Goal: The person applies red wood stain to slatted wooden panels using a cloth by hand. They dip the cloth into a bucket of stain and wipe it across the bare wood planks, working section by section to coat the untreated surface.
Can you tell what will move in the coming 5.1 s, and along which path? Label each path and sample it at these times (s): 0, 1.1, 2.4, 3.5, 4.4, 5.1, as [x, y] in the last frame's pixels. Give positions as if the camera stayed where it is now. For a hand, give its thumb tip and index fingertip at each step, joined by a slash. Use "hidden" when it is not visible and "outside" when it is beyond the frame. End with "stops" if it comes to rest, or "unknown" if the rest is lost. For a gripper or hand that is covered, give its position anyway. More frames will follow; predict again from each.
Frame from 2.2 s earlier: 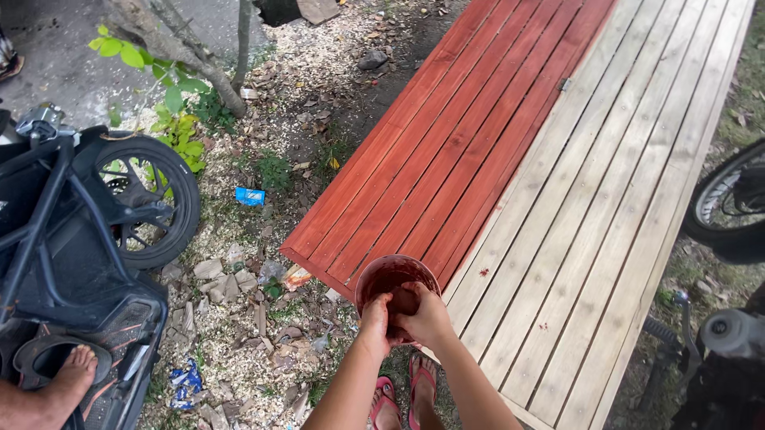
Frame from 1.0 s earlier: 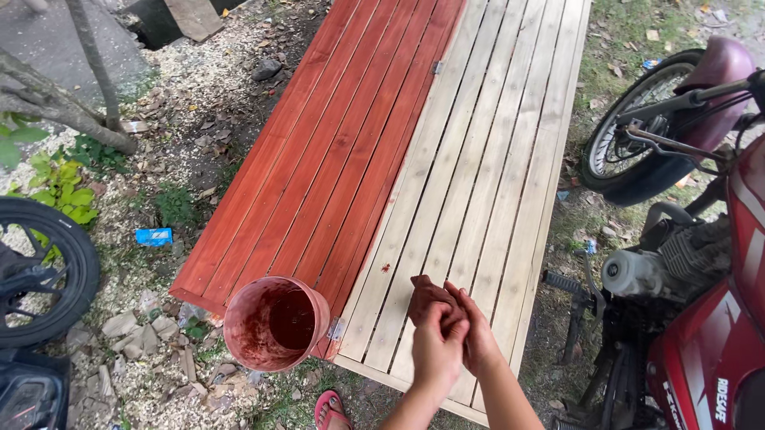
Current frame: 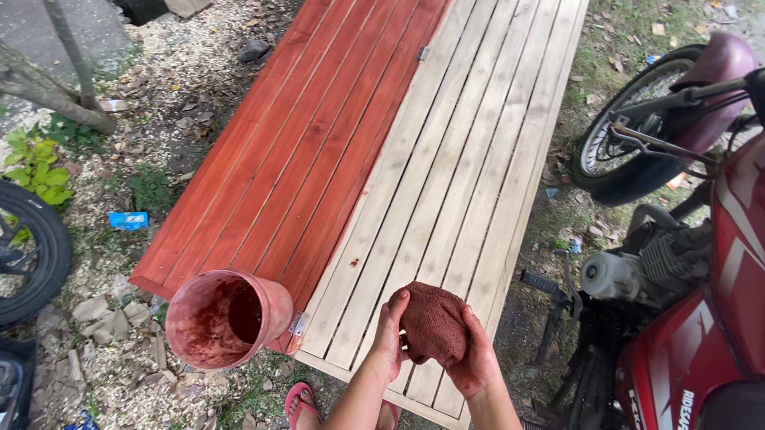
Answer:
red-stained cloth rag: [434, 322] [468, 348] outside [465, 414] [448, 398] [447, 399]
left hand: [405, 289]/[407, 296] [418, 362]/[421, 350] [411, 404]/[417, 395] [427, 382]/[427, 368] [414, 379]/[415, 366] [405, 381]/[407, 368]
right hand: [470, 309]/[448, 303] [449, 352]/[475, 312] outside/[436, 424] [441, 423]/[443, 412] [444, 427]/[430, 402] [429, 428]/[428, 402]

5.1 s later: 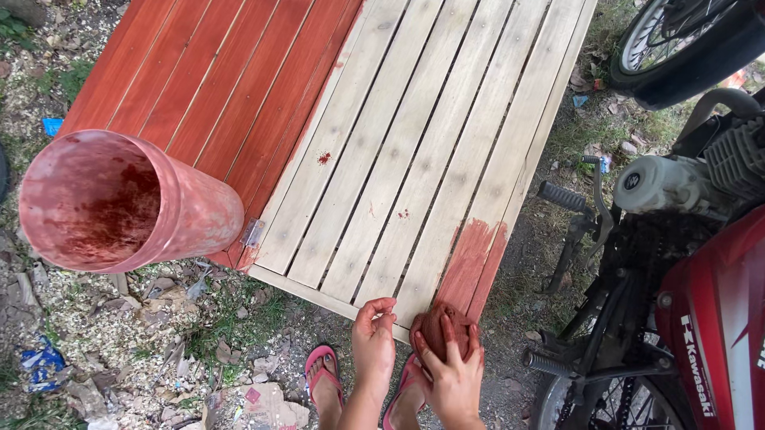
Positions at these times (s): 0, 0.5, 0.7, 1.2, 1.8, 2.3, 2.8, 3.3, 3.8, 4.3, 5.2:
red-stained cloth rag: [440, 332] [477, 249] [448, 317] [484, 336] [469, 362] [506, 219] [458, 367] [460, 276] [513, 152] [548, 85] [525, 146]
left hand: [389, 310]/[392, 296] [389, 314]/[392, 300] [399, 313]/[405, 301] [408, 318]/[412, 305] [410, 317]/[413, 303] [408, 311]/[412, 296] [412, 302]/[414, 287] [423, 277]/[425, 261] [441, 226]/[446, 204] [443, 208]/[448, 187] [446, 197]/[455, 174]
right hand: [416, 364]/[416, 334] [458, 261]/[453, 232] [443, 348]/[432, 306] [467, 356]/[464, 346] [463, 395]/[444, 362] [489, 238]/[481, 209] [451, 391]/[439, 369] [439, 282]/[438, 259] [489, 154]/[495, 135] [522, 87]/[536, 66] [504, 152]/[510, 138]

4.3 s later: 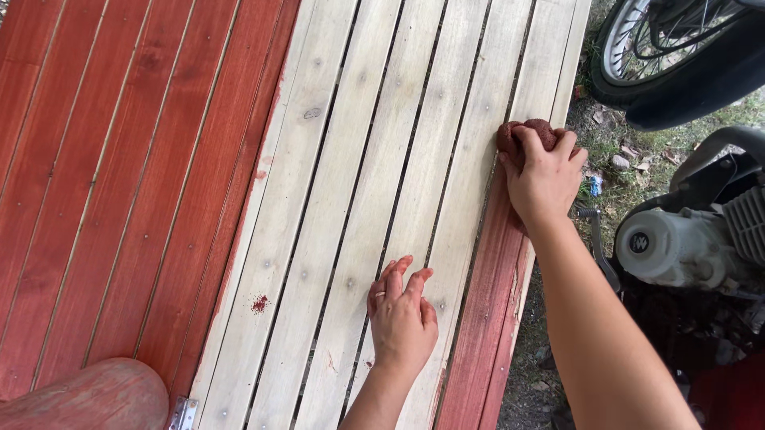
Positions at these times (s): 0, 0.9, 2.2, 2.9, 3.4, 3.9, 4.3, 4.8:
red-stained cloth rag: [530, 147] [509, 218] [510, 344] [533, 321] [532, 328] [518, 311] [558, 277] [521, 320]
left hand: [421, 304]/[424, 274] [424, 280]/[430, 251] [425, 302]/[424, 271] [429, 299]/[427, 269] stops
right hand: [498, 150]/[511, 123] [485, 226]/[491, 208] [496, 350]/[512, 320] [549, 292]/[539, 277] [517, 313]/[534, 295] [517, 312]/[529, 285] [542, 267]/[569, 251] [517, 321]/[527, 289]

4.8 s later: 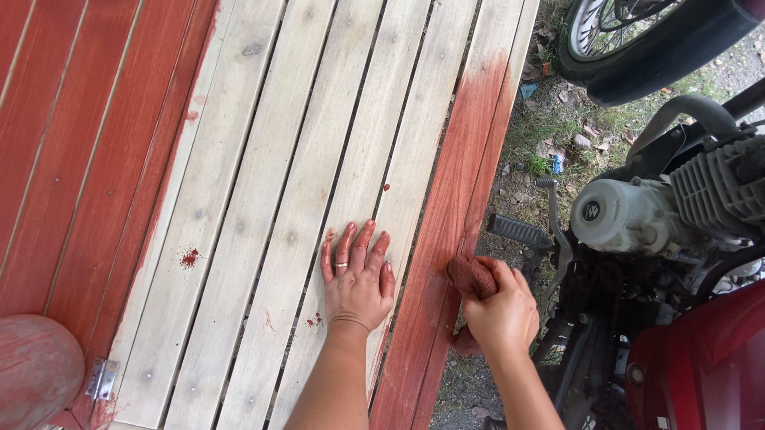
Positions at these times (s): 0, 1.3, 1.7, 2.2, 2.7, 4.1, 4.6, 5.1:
red-stained cloth rag: [473, 287] [452, 323] [300, 372] outside [86, 289] [513, 263] [502, 252] [488, 228]
left hand: [388, 267]/[386, 236] [400, 252]/[397, 217] [165, 407]/[178, 384] outside outside [415, 294]/[404, 249] [404, 266]/[389, 219] [419, 260]/[417, 233]
right hand: [470, 287]/[480, 256] [499, 317]/[469, 299] [333, 372]/[299, 280] outside [98, 326]/[108, 279] [501, 284]/[506, 246] [497, 278]/[497, 238] [500, 272]/[473, 247]

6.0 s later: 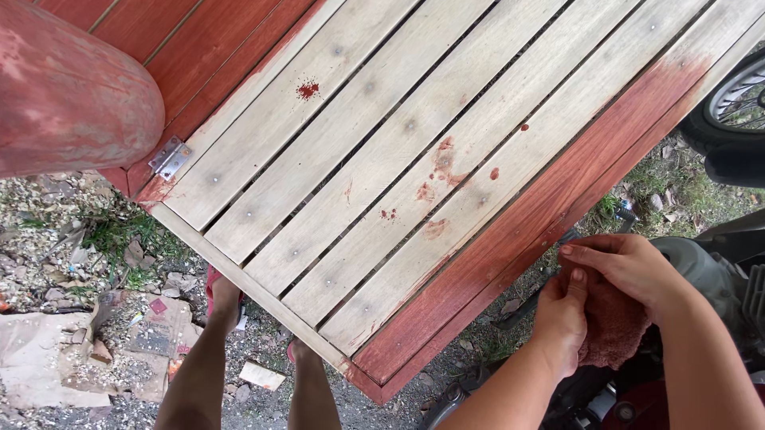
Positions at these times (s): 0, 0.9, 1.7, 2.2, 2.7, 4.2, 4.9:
red-stained cloth rag: [607, 318] [591, 303] [599, 302] [596, 302] [601, 292] [537, 294] [494, 271]
left hand: [577, 268]/[586, 272] [559, 262]/[571, 263] [558, 262]/[576, 262] [555, 260]/[573, 261] [564, 249]/[579, 250] [514, 255]/[517, 259] [471, 232]/[490, 240]
right hand: [569, 252]/[570, 255] [563, 242]/[560, 242] [562, 241]/[568, 244] [560, 241]/[561, 241] [576, 228]/[575, 226] [563, 250]/[609, 205] [537, 243]/[603, 194]

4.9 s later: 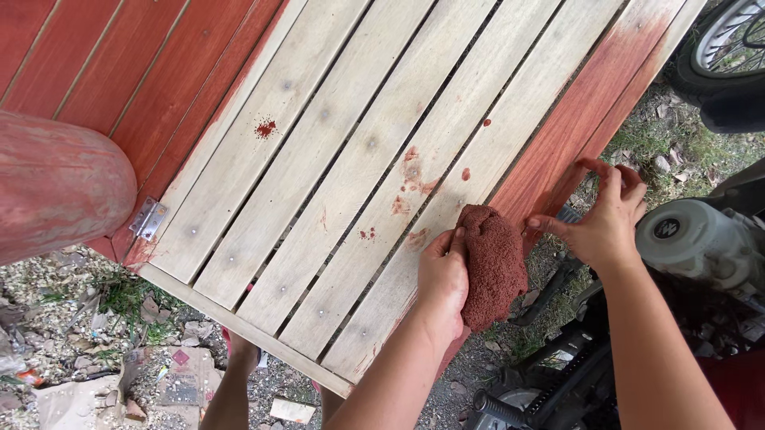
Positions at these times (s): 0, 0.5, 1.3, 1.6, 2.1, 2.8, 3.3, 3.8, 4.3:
red-stained cloth rag: [490, 265] [556, 242] [551, 197] [502, 268] [440, 357] [402, 329] [300, 268] [273, 247] [291, 237]
left hand: [458, 229]/[480, 233] [529, 202]/[541, 199] [451, 218]/[457, 206] [437, 241]/[445, 230] [389, 287]/[398, 278] [374, 281]/[381, 265] [298, 244]/[318, 235] [272, 251]/[286, 227] [273, 226]/[269, 209]
right hand: [533, 227]/[591, 165] [591, 232]/[614, 179] [520, 222]/[562, 181] [470, 292]/[509, 257] [408, 382]/[446, 351] [380, 351]/[427, 320] [348, 295]/[367, 265] [310, 221]/[300, 223] [352, 238]/[343, 235]

